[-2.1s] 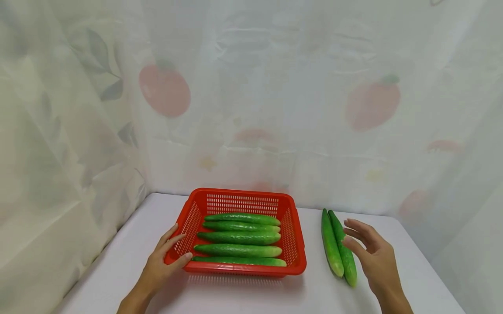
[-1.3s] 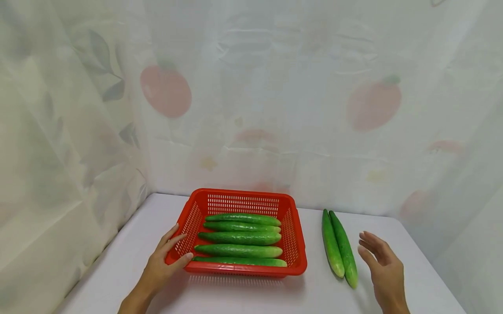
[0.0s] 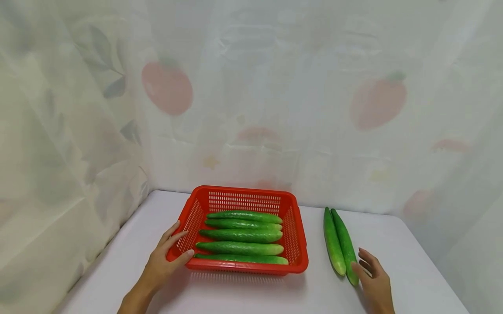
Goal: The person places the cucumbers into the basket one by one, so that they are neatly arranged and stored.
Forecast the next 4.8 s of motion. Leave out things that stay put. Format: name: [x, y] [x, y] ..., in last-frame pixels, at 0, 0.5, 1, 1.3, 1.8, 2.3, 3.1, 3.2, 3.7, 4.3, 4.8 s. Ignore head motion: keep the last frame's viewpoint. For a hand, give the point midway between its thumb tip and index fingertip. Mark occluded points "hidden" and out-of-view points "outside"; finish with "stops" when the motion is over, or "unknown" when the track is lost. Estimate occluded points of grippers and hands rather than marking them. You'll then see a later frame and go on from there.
green cucumber: [345, 245] [346, 245] [348, 243] [354, 244] [362, 242] [359, 237] [354, 225] [354, 223] [348, 218] [320, 213] [296, 214]
right hand: [352, 256] [345, 264] [354, 265] [367, 263] [378, 262] [378, 258] [376, 244] [376, 243] [374, 236] [349, 229] [325, 225]

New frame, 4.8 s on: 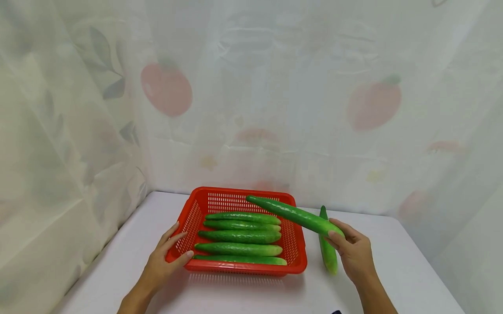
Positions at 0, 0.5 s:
green cucumber: [296, 215] [272, 219]
right hand: [323, 226] [301, 225]

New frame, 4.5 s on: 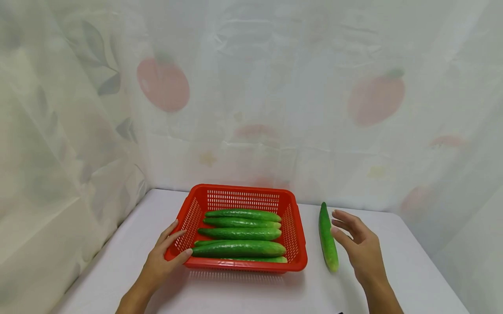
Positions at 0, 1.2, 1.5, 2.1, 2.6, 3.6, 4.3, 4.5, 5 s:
green cucumber: [327, 237] [327, 237] [327, 237] [327, 235] [327, 236] [335, 233] [335, 225] [334, 223] [331, 216]
right hand: [329, 221] [334, 239] [332, 243] [324, 250] [326, 255] [344, 250] [346, 244] [348, 241] [348, 236]

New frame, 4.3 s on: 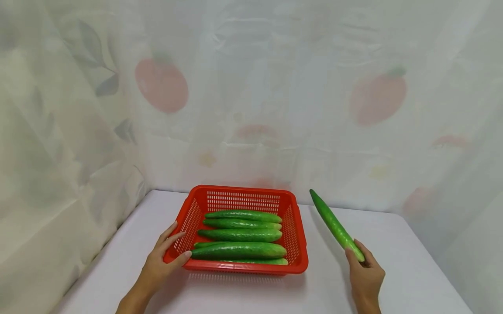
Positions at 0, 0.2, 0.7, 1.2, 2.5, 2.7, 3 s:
green cucumber: [336, 227] [335, 225] [332, 218] [322, 214] [270, 208] [264, 211] [255, 214]
right hand: [348, 245] [349, 242] [349, 237] [345, 232] [296, 217] [289, 218] [280, 218]

